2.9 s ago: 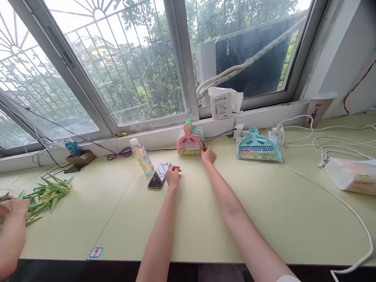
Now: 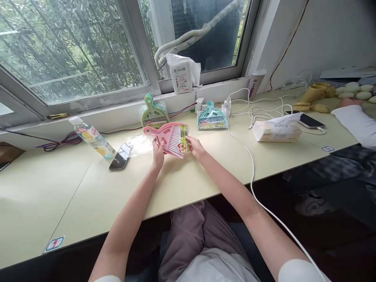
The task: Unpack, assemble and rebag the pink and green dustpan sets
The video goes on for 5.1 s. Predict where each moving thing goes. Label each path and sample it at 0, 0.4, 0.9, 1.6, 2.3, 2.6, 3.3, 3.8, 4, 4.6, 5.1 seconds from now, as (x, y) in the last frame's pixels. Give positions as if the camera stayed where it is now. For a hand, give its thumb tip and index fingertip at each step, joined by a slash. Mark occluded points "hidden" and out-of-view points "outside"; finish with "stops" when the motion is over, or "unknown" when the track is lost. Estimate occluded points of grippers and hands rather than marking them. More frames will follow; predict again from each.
pink dustpan: (171, 138) (171, 145) (182, 157) (179, 158) (178, 155) (177, 156) (169, 156) (162, 157) stops
pink hand brush: (170, 137) (169, 144) (180, 155) (179, 154) (178, 151) (178, 150) (194, 149) (194, 148) (195, 147) (195, 147) (194, 151)
colorful paper label: (184, 139) (199, 133) (194, 144) stops
left hand: (165, 140)/(161, 135) (159, 141)/(161, 140) (170, 144)/(173, 144) (170, 143)/(174, 143) (169, 141)/(173, 139) (170, 140)/(172, 135) (158, 148)/(161, 149) (154, 147)/(155, 149) (143, 143)/(147, 145) (134, 144)/(140, 146) (153, 149)/(152, 151)
right hand: (184, 137)/(183, 137) (204, 134)/(203, 135) (175, 143)/(176, 140) (180, 138)/(181, 146) (179, 137)/(180, 145) (182, 135)/(182, 145) (195, 137)/(197, 140) (197, 135)/(198, 140) (206, 125)/(203, 132) (205, 124)/(203, 133) (191, 145)/(193, 141)

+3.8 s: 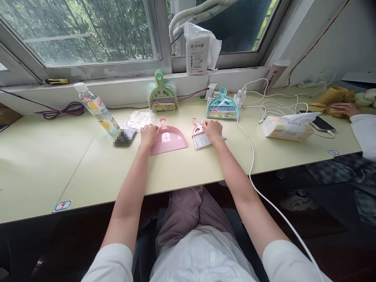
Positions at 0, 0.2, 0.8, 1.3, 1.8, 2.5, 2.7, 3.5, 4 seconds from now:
pink dustpan: (167, 139) (167, 140) (167, 140) (169, 140) (171, 140) (189, 147) (189, 148) (195, 144) (195, 145)
pink hand brush: (200, 135) (202, 134) (202, 134) (200, 138) (195, 136) (186, 144) (186, 145) (194, 141) (194, 142)
left hand: (160, 128)/(160, 131) (150, 122)/(153, 125) (141, 122)/(146, 125) (159, 131)/(157, 132) (163, 130)/(159, 135) (172, 137)/(177, 137) (170, 135)/(174, 122) (175, 133)/(181, 131) (175, 132)/(180, 132)
right hand: (206, 122)/(205, 127) (218, 112)/(212, 119) (216, 111)/(212, 120) (198, 132)/(201, 127) (193, 128)/(195, 126) (184, 136)/(185, 135) (181, 138)/(180, 135) (184, 135)/(183, 130) (184, 135)/(182, 131)

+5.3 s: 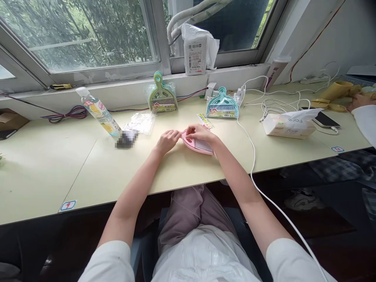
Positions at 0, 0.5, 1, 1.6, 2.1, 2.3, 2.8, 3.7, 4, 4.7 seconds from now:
pink dustpan: (197, 144) (195, 145) (189, 141) (171, 125) (169, 126) (170, 127) (174, 127) (177, 122) stops
pink hand brush: (196, 142) (194, 143) (186, 138) (169, 123) (167, 125) (168, 125) (172, 126) (176, 120) stops
colorful paper label: (205, 121) (205, 121) (205, 121) (203, 119) (196, 128) (194, 129) (195, 118) (189, 126) stops
left hand: (178, 136)/(180, 137) (177, 135)/(180, 137) (176, 124)/(180, 124) (167, 128)/(165, 124) (163, 128)/(162, 124) (163, 128)/(162, 124) (169, 127)/(167, 124) (180, 132)/(173, 119) stops
right hand: (187, 138)/(187, 137) (185, 137)/(184, 136) (182, 129)/(184, 127) (200, 129)/(199, 128) (188, 136)/(191, 130) (189, 134)/(189, 129) (192, 117)/(191, 113) (180, 126)/(183, 112) unknown

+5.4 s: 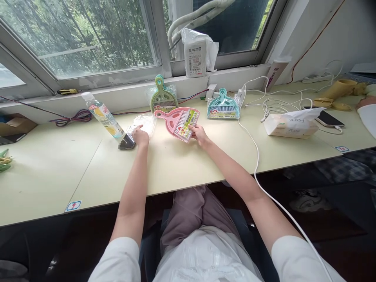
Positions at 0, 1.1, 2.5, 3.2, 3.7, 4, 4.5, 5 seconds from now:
clear plastic bag: (144, 125) (154, 126) (162, 118) (164, 113) (169, 111) (167, 111) (173, 113) (174, 115)
left hand: (143, 132)/(146, 126) (160, 137)/(165, 133) (164, 130)/(170, 120) (173, 130)/(175, 119) (171, 127)/(168, 116) (159, 120)/(156, 116) (178, 125)/(179, 120) (184, 131)/(180, 122)

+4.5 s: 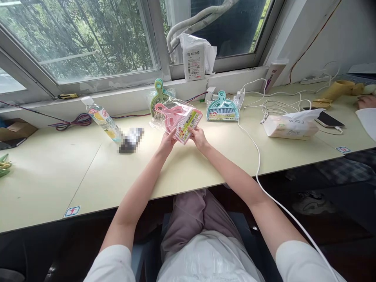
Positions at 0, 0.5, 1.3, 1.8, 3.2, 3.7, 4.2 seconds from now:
colorful paper label: (188, 125) (189, 126) (192, 132) (192, 133) (188, 128) (188, 125) (189, 125)
clear plastic bag: (172, 116) (173, 118) (180, 120) (183, 121) (178, 121) (180, 118) (182, 118)
left hand: (178, 128)/(178, 123) (183, 134)/(179, 125) (184, 136)/(181, 127) (185, 138)/(179, 124) (179, 133)/(178, 126) (182, 134)/(187, 131) (177, 128)/(181, 125)
right hand: (186, 126)/(187, 126) (187, 126)/(187, 127) (195, 124)/(195, 123) (199, 120)/(199, 122) (189, 129)/(192, 123) stops

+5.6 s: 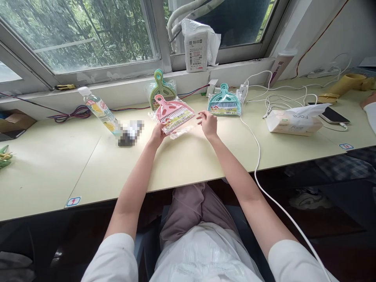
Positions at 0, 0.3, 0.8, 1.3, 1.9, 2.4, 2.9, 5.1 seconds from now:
pink dustpan: (174, 114) (171, 117) (176, 119) (182, 117) (184, 120) (187, 119) (182, 113) (181, 119)
pink hand brush: (173, 113) (170, 114) (174, 116) (180, 115) (182, 117) (186, 117) (182, 111) (180, 116)
colorful paper label: (177, 121) (175, 121) (179, 124) (186, 123) (187, 125) (190, 124) (183, 121) (182, 127)
clear plastic bag: (175, 118) (173, 119) (176, 120) (182, 118) (184, 121) (187, 120) (182, 115) (181, 121)
left hand: (166, 125)/(168, 120) (161, 125)/(163, 121) (167, 127)/(170, 124) (175, 128)/(180, 128) (176, 127)/(183, 128) (180, 129)/(181, 125) (173, 126)/(170, 117) (169, 127)/(167, 122)
right hand: (201, 113)/(196, 116) (196, 124)/(191, 110) (195, 115)/(192, 115) (200, 112)/(197, 111) (200, 114)/(199, 108) (204, 113)/(203, 108) (199, 113)/(201, 103) unknown

